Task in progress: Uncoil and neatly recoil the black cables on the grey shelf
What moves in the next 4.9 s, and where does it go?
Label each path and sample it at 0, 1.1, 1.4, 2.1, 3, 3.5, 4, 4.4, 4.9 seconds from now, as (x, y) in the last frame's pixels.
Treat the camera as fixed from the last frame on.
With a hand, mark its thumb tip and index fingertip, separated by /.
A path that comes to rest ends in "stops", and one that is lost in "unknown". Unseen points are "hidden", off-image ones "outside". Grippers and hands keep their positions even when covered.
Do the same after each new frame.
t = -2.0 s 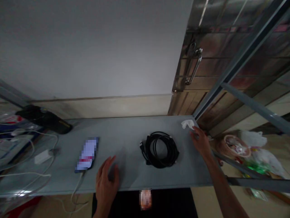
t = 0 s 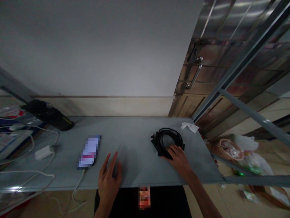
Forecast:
black cable: (168, 142) (169, 136) (183, 126) (153, 167) (158, 168) (166, 173) (166, 173) (152, 172) (149, 172)
left hand: (120, 164)/(117, 153) (120, 164)/(119, 157) (120, 164)/(119, 157) (151, 175)/(154, 166) (115, 171)/(114, 161) (93, 173)/(96, 165) (100, 170)/(103, 164) (125, 166)/(132, 161) (142, 165)/(148, 161)
right hand: (163, 156)/(165, 151) (166, 143)/(167, 142) (183, 128)/(182, 130) (154, 185)/(151, 170) (232, 178)/(220, 182) unknown

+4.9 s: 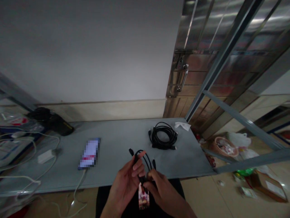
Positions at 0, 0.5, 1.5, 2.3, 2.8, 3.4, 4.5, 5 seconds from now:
black cable: (144, 165) (131, 156) (129, 143) stops
black cable: hidden hidden hidden (164, 136) (165, 136) (186, 124) (157, 166) (160, 162)
left hand: (137, 158)/(142, 154) (126, 154)/(128, 152) (128, 156)/(133, 151) (119, 160)/(119, 155) (121, 160)/(121, 156) (122, 161)/(121, 156) (132, 168)/(125, 153) (104, 170)/(105, 160)
right hand: (145, 184)/(145, 182) (136, 173)/(137, 170) (144, 153)/(141, 148) (166, 147)/(164, 145) (167, 146)/(166, 145) (197, 125)/(194, 132) (185, 166)/(177, 168) (219, 166)/(210, 163)

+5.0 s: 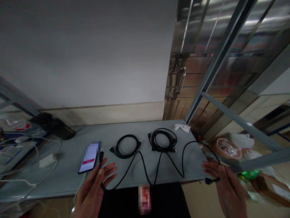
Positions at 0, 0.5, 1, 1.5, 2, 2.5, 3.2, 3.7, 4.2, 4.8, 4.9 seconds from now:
black cable: (159, 165) (158, 165) (157, 164) (153, 165) (152, 168) (130, 152) (128, 147) stops
left hand: (103, 174)/(104, 163) (101, 173)/(101, 163) (103, 173)/(104, 163) (136, 167)/(135, 156) (146, 165)/(148, 160) (122, 150)/(124, 152) (130, 154)/(129, 147) (131, 156)/(133, 152) (130, 155)/(133, 151) stops
right hand: (218, 168)/(210, 165) (222, 169)/(214, 166) (219, 170)/(211, 167) (176, 174)/(170, 170) (153, 196)/(150, 197) (135, 164)/(134, 164) (133, 156)/(132, 153) (133, 155)/(133, 149) (137, 151)/(135, 147) (160, 151)/(162, 148) (161, 151)/(162, 148)

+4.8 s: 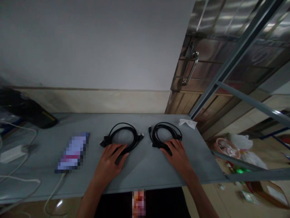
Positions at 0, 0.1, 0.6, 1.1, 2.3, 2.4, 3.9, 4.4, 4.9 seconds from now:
black cable: (166, 135) (166, 135) (166, 136) (167, 137) (266, 42) (282, 33) (165, 165) (161, 173) (145, 183)
left hand: (127, 154)/(128, 146) (127, 154)/(128, 145) (117, 152)/(115, 144) (115, 150)/(114, 144) (122, 154)/(119, 146) (128, 159)/(124, 146) unknown
right hand: (162, 149)/(164, 145) (162, 149)/(164, 146) (165, 147)/(165, 144) (169, 144)/(168, 143) unknown

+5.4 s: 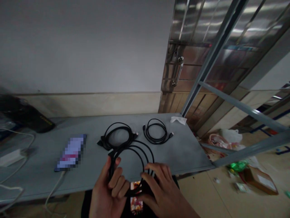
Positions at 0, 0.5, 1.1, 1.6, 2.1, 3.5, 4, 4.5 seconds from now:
black cable: (132, 164) (120, 144) (115, 138) (117, 135) stops
left hand: (110, 161)/(116, 163) (114, 138)/(112, 145) (105, 137)/(102, 135) (120, 143)/(121, 139) (125, 147)/(122, 143) (113, 140)/(112, 138) stops
right hand: (136, 198)/(141, 177) (126, 155)/(128, 156) (123, 147)/(121, 142) (118, 149)/(122, 143) (119, 149)/(123, 140) (157, 143)/(158, 143) stops

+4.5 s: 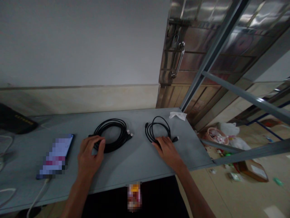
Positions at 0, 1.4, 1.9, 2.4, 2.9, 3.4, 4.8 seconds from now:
thin black cable: (159, 130) (144, 150) (155, 150) (158, 144) (159, 149) (152, 160) (107, 135)
left hand: (105, 141)/(104, 140) (150, 151)/(154, 147) (119, 157)/(126, 150) unknown
right hand: (154, 143)/(154, 143) (152, 159)/(146, 145) (198, 147)/(187, 147) (276, 157)/(266, 161) (275, 159)/(275, 170) (201, 183)/(182, 173) (105, 151)/(111, 143)

